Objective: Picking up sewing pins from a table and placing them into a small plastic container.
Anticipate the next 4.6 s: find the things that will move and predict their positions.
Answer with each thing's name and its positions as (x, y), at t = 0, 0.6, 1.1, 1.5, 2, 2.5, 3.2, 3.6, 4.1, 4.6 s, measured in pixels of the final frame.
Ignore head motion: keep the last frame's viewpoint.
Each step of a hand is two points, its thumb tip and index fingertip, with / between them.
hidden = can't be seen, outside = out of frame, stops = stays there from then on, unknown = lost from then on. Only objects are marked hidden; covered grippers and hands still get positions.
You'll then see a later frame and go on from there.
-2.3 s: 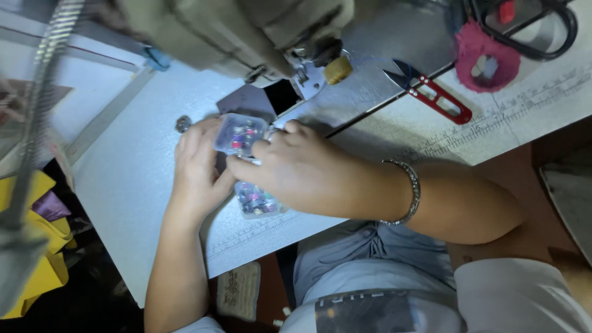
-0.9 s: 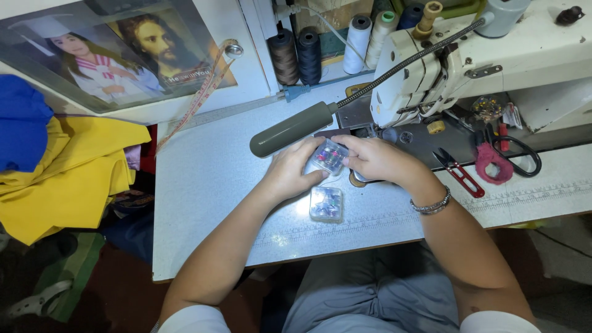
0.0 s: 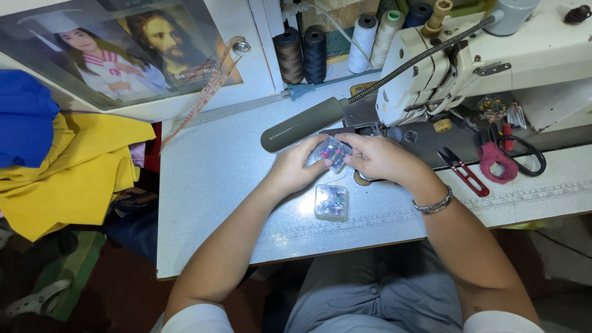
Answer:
small clear plastic pin container: (330, 154) (331, 154) (332, 154) (332, 155) (334, 158) (335, 160) (340, 161) stops
left hand: (328, 162)/(328, 136) (328, 157)/(328, 135) (328, 159)/(328, 134) (326, 159)/(328, 134) (329, 162)/(334, 137) (333, 163)/(337, 143) (335, 166)/(340, 151) (335, 166)/(340, 152) stops

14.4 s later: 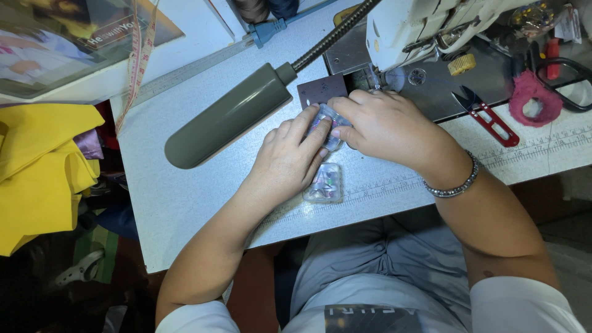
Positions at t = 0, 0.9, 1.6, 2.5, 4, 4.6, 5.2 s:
right hand: (336, 129)/(332, 106) (336, 129)/(331, 106) (335, 129)/(331, 107) (335, 130)/(333, 106) (329, 152)/(336, 106) (331, 146)/(344, 112) (338, 141)/(343, 114)

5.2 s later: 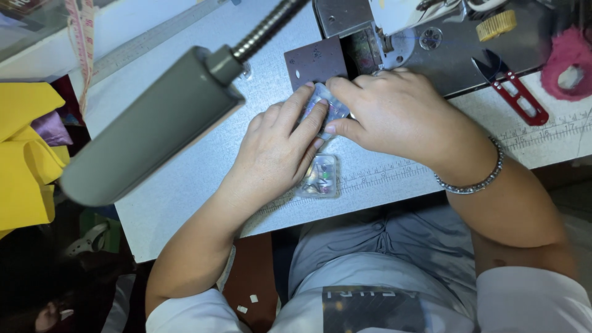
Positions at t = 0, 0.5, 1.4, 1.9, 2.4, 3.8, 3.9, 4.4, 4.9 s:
right hand: (332, 123)/(339, 90) (332, 124)/(341, 95) (331, 125)/(337, 93) (330, 128)/(338, 93) (331, 128)/(341, 94) (336, 133)/(341, 96) (336, 137)/(341, 96) (335, 135)/(334, 94) (336, 121)/(331, 91)

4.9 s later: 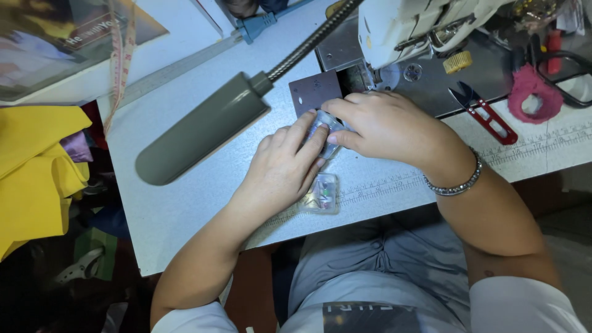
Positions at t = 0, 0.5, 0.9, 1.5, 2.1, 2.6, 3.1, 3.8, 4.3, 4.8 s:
right hand: (335, 138)/(330, 113) (330, 134)/(326, 108) (330, 134)/(327, 108) (331, 133)/(327, 107) (331, 136)/(328, 111) (334, 140)/(331, 113) (330, 140)/(330, 113) (332, 141)/(332, 113) (337, 148)/(335, 114) (349, 140)/(352, 111)

